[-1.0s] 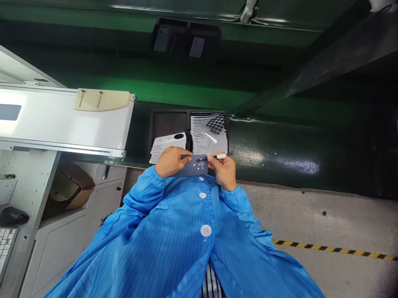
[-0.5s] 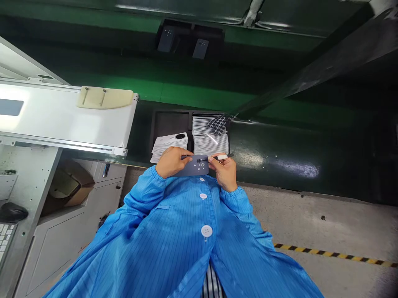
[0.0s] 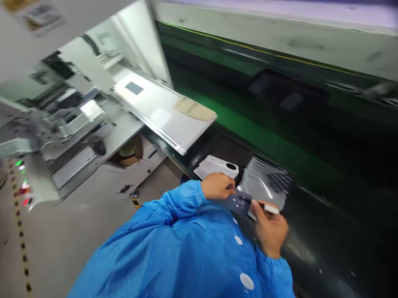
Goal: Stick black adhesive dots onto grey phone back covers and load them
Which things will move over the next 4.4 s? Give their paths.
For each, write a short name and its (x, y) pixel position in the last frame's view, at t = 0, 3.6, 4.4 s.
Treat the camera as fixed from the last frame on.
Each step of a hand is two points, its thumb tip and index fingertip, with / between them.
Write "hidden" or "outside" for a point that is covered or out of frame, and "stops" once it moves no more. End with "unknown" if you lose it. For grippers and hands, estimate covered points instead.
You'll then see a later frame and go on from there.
grey phone back cover: (236, 201) (86, 113) (86, 113)
black tweezers with white grip: (265, 208) (242, 194) (229, 192)
left hand: (234, 192)/(232, 190) (105, 172)/(108, 169) (167, 161)/(172, 167)
right hand: (252, 199)/(256, 202) (228, 188)/(233, 190) (218, 192)/(223, 189)

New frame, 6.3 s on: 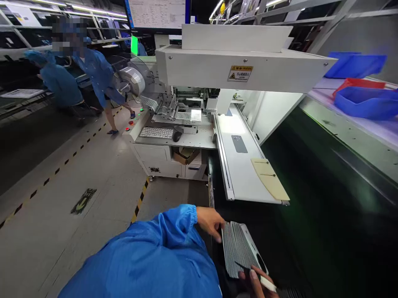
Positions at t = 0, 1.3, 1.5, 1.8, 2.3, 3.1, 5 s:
black tweezers with white grip: hidden (259, 272) (261, 278) (264, 284) (259, 268) (258, 280) outside

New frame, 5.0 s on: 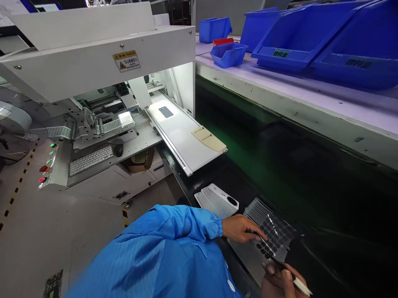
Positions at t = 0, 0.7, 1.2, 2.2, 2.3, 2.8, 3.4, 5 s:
grey phone back cover: (225, 196) (225, 196) (225, 196) (225, 196) (225, 196) (225, 196) (225, 197) (224, 217)
black tweezers with white grip: (292, 278) (286, 281) (284, 280) (273, 265) (272, 263) (272, 264) (270, 259) (272, 250)
clear sheet of black adhesive dots: (274, 236) (271, 246) (272, 244) (272, 241) (272, 240) (271, 239) outside outside
left hand: (263, 241)/(269, 241) (253, 249)/(259, 245) (253, 247)/(260, 240) (255, 246)/(253, 239) (255, 246)/(253, 239) (252, 245)/(253, 235) (224, 202)/(228, 195) (221, 207)/(222, 208)
right hand: (282, 267)/(282, 265) (277, 268)/(278, 267) (273, 267)/(273, 266) (266, 255)/(265, 253) (265, 253)/(264, 252) (266, 253)/(264, 252) (263, 252)/(265, 252) (263, 242)/(262, 242)

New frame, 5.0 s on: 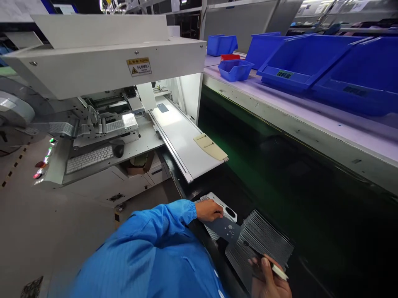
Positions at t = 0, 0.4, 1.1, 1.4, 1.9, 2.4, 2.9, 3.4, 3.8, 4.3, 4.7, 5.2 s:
grey phone back cover: (223, 227) (220, 232) (225, 232) (230, 244) (237, 236) (245, 241) stops
black tweezers with white grip: (271, 265) (267, 270) (281, 285) (274, 272) (275, 267) (278, 269) (275, 266) stops
left hand: (220, 216)/(221, 218) (220, 222)/(221, 220) (227, 236)/(225, 220) (221, 259)/(231, 227) (228, 244)/(240, 221) (230, 243)/(247, 227) (228, 242)/(245, 226) stops
right hand: (262, 256)/(260, 256) (259, 262)/(259, 261) (272, 273)/(271, 274) (268, 266)/(265, 265) (272, 258)/(268, 259) (274, 259)/(270, 260) (270, 256)/(266, 257) stops

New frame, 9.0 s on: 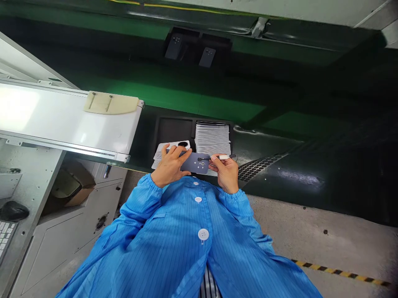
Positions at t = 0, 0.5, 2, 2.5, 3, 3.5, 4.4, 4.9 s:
left hand: (188, 172)/(192, 151) (189, 172)/(191, 151) (188, 172)/(190, 151) (187, 172)/(190, 151) (187, 172)/(192, 151) (187, 172)/(191, 151) (188, 173)/(190, 152) (190, 175)/(188, 161)
right hand: (213, 156)/(213, 157) (212, 155)/(212, 156) (212, 156)/(213, 157) (211, 156)/(212, 157) (212, 156)/(212, 156) (212, 156)/(212, 156) (210, 157)/(211, 157) (203, 161)/(205, 160)

